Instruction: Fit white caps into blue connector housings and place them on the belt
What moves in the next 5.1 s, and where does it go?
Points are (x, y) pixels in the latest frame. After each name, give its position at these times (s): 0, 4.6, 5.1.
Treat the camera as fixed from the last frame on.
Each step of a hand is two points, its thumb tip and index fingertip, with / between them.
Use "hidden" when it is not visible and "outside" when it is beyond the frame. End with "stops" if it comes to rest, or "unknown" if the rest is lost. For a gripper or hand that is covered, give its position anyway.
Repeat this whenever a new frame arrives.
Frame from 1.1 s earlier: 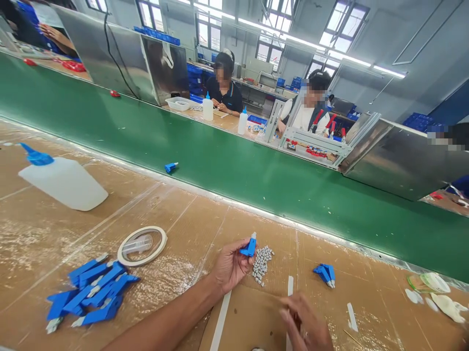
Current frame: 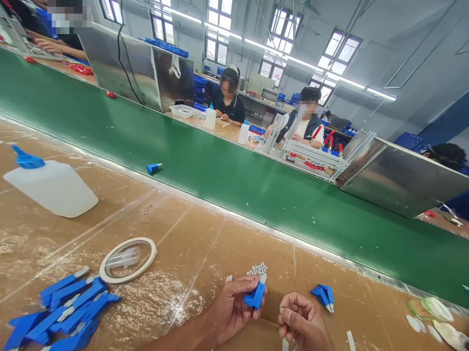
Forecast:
blue connector housing: (256, 295) (273, 324) (272, 324)
left hand: (259, 281)/(260, 291) (272, 318)/(270, 327) (274, 319)/(271, 328)

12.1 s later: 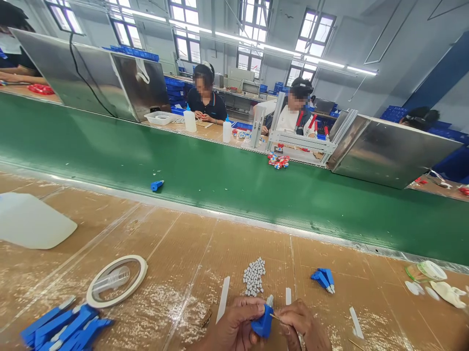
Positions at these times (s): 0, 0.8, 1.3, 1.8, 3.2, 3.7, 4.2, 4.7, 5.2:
blue connector housing: (264, 320) (244, 299) (223, 272) (224, 279) (254, 306) (254, 305) (259, 303) (255, 312) (255, 249)
left hand: (267, 307)/(263, 318) (248, 283)/(251, 285) (236, 259)/(240, 262) (241, 264)/(246, 268) (262, 297)/(268, 309) (261, 299)/(269, 307) (262, 302)/(270, 313) (264, 307)/(268, 316) (255, 240)/(253, 246)

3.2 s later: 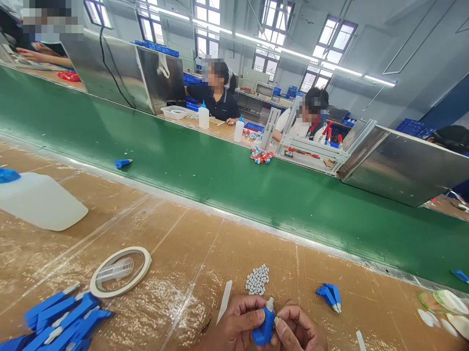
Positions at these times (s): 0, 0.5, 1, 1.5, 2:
blue connector housing: (265, 326) (264, 324) (268, 322) (265, 332) (264, 259)
left hand: (267, 311)/(271, 325) (266, 314)/(272, 322) (267, 317)/(273, 329) (269, 324)/(271, 332) (261, 246)/(258, 252)

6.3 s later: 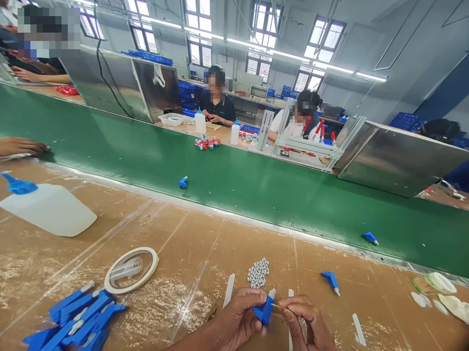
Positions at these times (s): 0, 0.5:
thin wooden stick: (281, 307) (292, 310)
right hand: (290, 312)/(284, 310) (306, 314)/(299, 318)

